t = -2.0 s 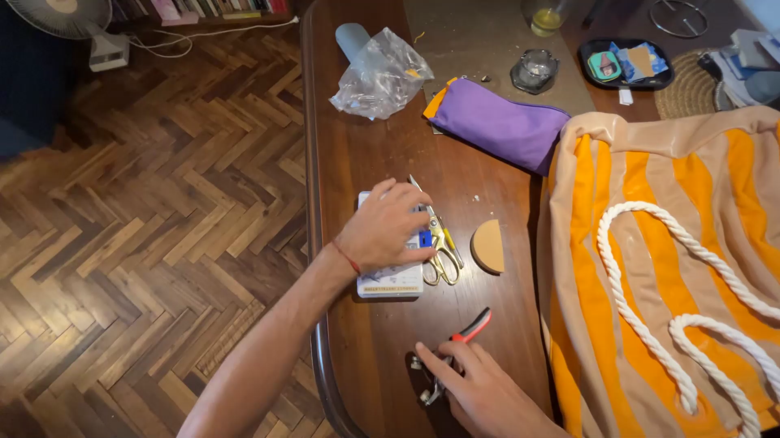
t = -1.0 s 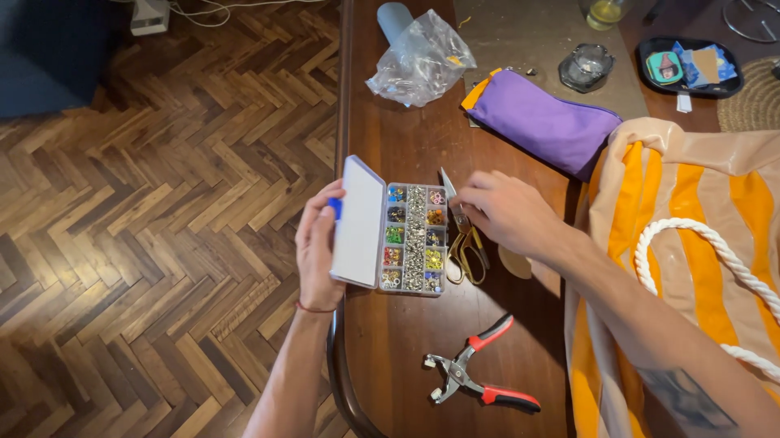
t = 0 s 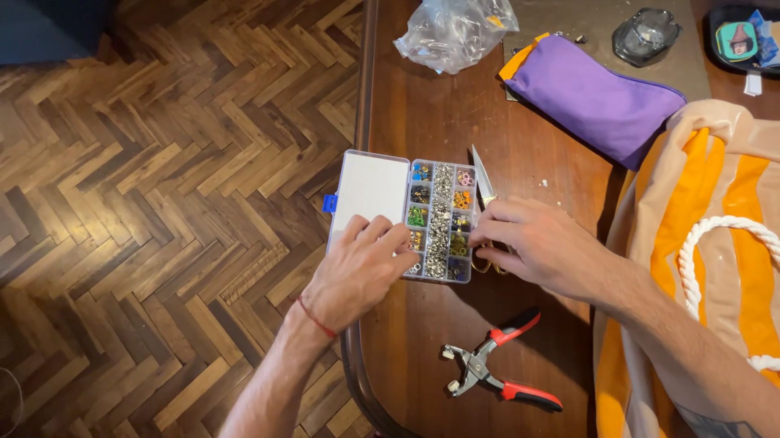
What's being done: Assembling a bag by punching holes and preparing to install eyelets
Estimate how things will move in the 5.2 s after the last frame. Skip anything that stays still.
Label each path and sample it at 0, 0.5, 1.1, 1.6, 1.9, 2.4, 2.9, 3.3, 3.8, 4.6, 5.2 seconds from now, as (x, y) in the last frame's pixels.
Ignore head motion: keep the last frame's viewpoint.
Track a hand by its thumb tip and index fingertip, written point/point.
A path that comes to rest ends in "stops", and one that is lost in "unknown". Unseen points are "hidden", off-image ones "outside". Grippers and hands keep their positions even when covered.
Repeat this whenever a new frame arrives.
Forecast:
left hand: (401, 252)/(401, 264) (406, 248)/(404, 265) (399, 241)/(401, 253) (411, 241)/(400, 257) (401, 246)/(396, 257) (400, 249)/(389, 252) (405, 254)/(391, 256) (407, 290)/(393, 297) (418, 333)/(411, 336) (426, 337)/(419, 324) (458, 380)/(469, 372)
right hand: (478, 252)/(484, 247) (466, 260)/(473, 252) (460, 261)/(466, 252) (458, 260)/(463, 250) (458, 258)/(462, 249) (445, 264)/(447, 256) (425, 262)/(435, 257) (432, 263)/(433, 260) (433, 260)/(437, 262) (436, 258)/(444, 259) (512, 397)/(501, 389)

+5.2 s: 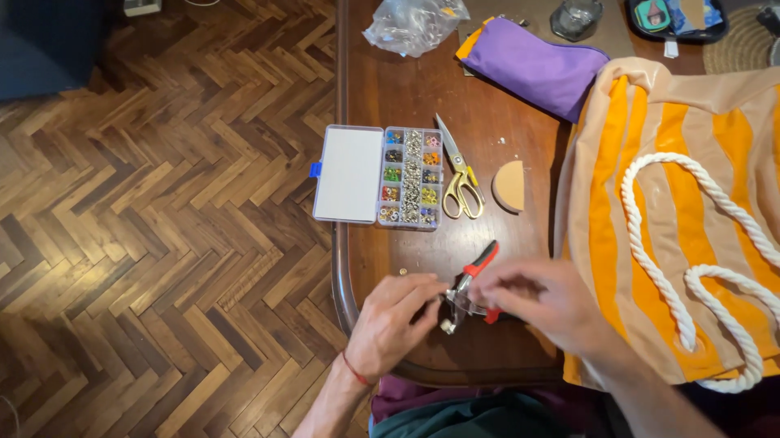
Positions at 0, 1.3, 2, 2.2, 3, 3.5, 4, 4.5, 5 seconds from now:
red-handled eyelet pliers: (466, 298) (520, 358) (522, 340) (523, 344) (525, 357) (520, 354) (530, 370) (526, 376) (528, 392)
left hand: (438, 298)/(446, 287) (571, 366)/(548, 346) (564, 347)/(553, 326) (567, 349)/(559, 326) (570, 365)/(559, 342) (563, 370)/(539, 316) (529, 386)/(519, 362) (526, 395)/(512, 380) outside/(525, 414)
right hand: (482, 297)/(472, 292) (573, 329)/(565, 322) (571, 324)/(565, 317) (577, 328)/(571, 321) (584, 335)/(575, 327) (579, 328)/(572, 321) (609, 352)/(603, 346) (605, 360)/(597, 349) (574, 344)/(569, 335)

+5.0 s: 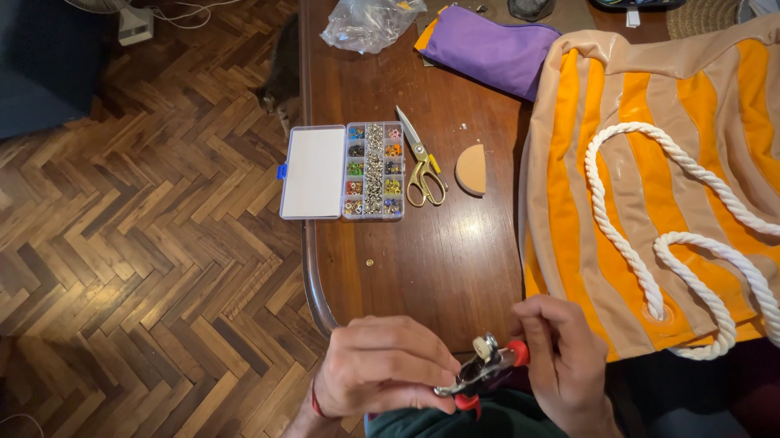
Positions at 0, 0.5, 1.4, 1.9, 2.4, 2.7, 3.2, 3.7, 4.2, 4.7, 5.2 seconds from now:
red-handled eyelet pliers: (483, 370) (474, 356) (483, 364) (477, 352) (478, 349) (480, 354) (451, 366) (332, 326) (361, 321) (368, 337) (372, 340)
small gold eyelet: (369, 262) (369, 262) (369, 262) (369, 262) (369, 262) (369, 262) (369, 262) (370, 262) (376, 279) (385, 299) (396, 324)
small silver washer: hidden hidden hidden (492, 329) (476, 321) (476, 327) (431, 333) hidden hidden hidden hidden
left hand: (454, 413)/(450, 385) (450, 389)/(449, 362) (465, 336)/(492, 341) (457, 323)/(475, 325) (464, 328)/(471, 322) (469, 335)/(464, 332) (439, 352)/(446, 349) (338, 328)/(327, 313) (371, 324)/(353, 309) (375, 338)/(363, 325) (379, 352)/(369, 333)
right hand: (527, 319)/(522, 311) (510, 301)/(501, 300) (458, 317)/(454, 294) (504, 334)/(500, 327) (479, 332)/(484, 322) (479, 334)/(459, 319) (437, 336)/(416, 324) (373, 268)/(370, 259) (416, 285)/(415, 279) (413, 325)/(400, 311) (414, 328)/(402, 321)

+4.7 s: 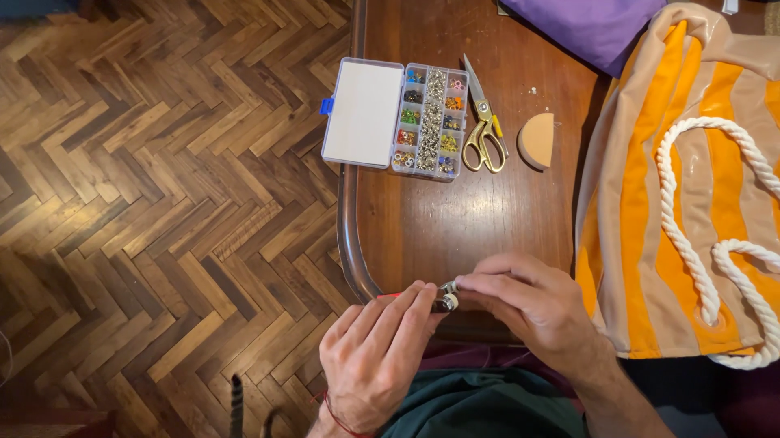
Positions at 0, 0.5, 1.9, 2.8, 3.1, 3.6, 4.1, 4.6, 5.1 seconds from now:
red-handled eyelet pliers: (436, 302) (438, 305) (445, 313) (428, 316) (421, 315) (418, 327) (416, 327) (418, 325) (414, 319)
small gold eyelet: (440, 263) (459, 293) hidden hidden hidden hidden hidden hidden hidden
left hand: (445, 304)/(430, 289) (446, 320)/(433, 298) (447, 329)/(442, 310) (441, 328)/(454, 299) (437, 330)/(446, 298) (429, 343)/(438, 303) (425, 346)/(438, 305) (425, 350)/(444, 309) (421, 339)/(433, 297)
right hand: (470, 296)/(460, 279) (470, 298)/(457, 289) (481, 313)/(468, 305) (480, 275)/(473, 262) (473, 280)/(469, 265) (448, 309)/(441, 299) (448, 308)/(443, 305) (452, 307)/(455, 307) (437, 306)/(447, 295)

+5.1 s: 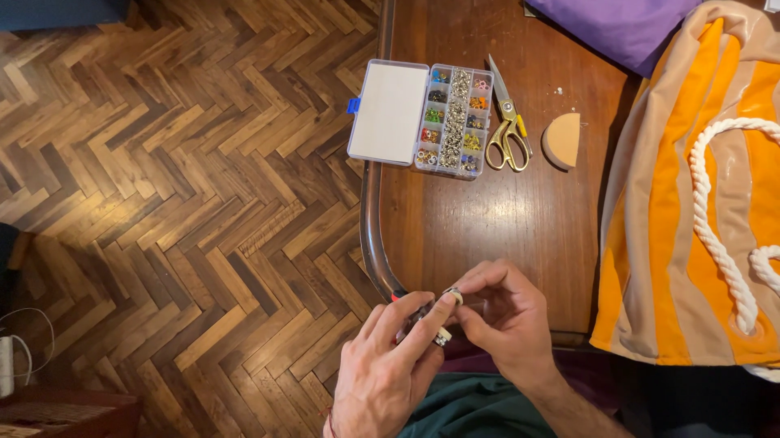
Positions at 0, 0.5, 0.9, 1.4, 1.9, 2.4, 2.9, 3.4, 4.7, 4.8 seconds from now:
red-handled eyelet pliers: (429, 318) (438, 316) (442, 316) (442, 311) (447, 304) (450, 303) (447, 303) stops
small gold eyelet: hidden (461, 296) (457, 298) (460, 294) hidden hidden hidden (463, 284) (461, 277) (462, 276)
left hand: (436, 338)/(448, 297) (439, 338)/(450, 300) (431, 331)/(443, 296) (435, 327)/(447, 291) (437, 319)/(454, 285) (437, 323)/(456, 283) (439, 320)/(454, 283) (436, 320)/(450, 280) stops
right hand: (453, 306)/(463, 295) (454, 300)/(472, 292) (469, 299)/(459, 283) (462, 298)/(457, 286) (488, 305)/(468, 289) (468, 291)/(477, 275) (475, 297)/(466, 285) (466, 294)/(476, 278) (456, 282)/(458, 265) (457, 283)/(457, 263)

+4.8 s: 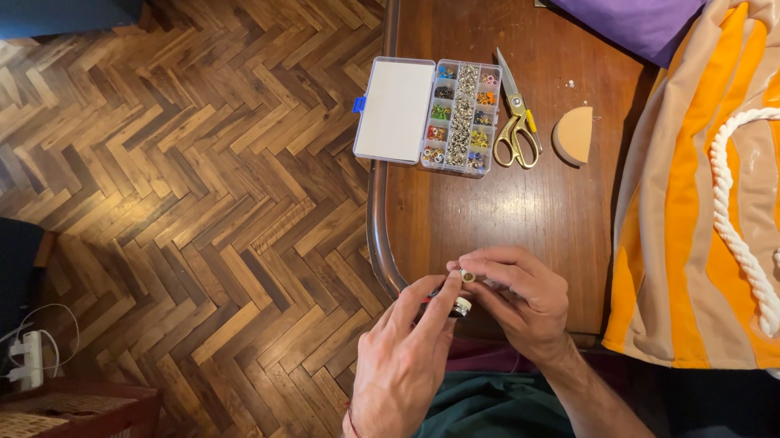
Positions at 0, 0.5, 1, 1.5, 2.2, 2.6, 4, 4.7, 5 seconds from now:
red-handled eyelet pliers: (451, 298) (452, 297) (451, 294) (467, 302) (574, 366) (575, 298) (605, 258) (564, 285) (544, 275)
small gold eyelet: (468, 276) (470, 277) (465, 275) (492, 282) (609, 355) (603, 283) (624, 244) (583, 270) (563, 259)
orange and beige striped bag with rope handles: (714, 183) (714, 183) (714, 183) (714, 183) (714, 183) (714, 183) (684, 197) (768, 210) outside
left hand: (444, 317)/(453, 275) (446, 319)/(456, 269) (442, 315)/(449, 264) (467, 326)/(463, 262) (603, 389)/(619, 351) (571, 301)/(583, 280) (590, 252)/(616, 240) (551, 297)/(573, 271) (532, 289)/(551, 262)
right hand: (463, 283)/(463, 263) (466, 279)/(463, 262) (462, 284)/(464, 253) (485, 288)/(486, 258) (577, 389)/(583, 350) outside outside (683, 382)/(697, 363) (726, 264)/(716, 260)

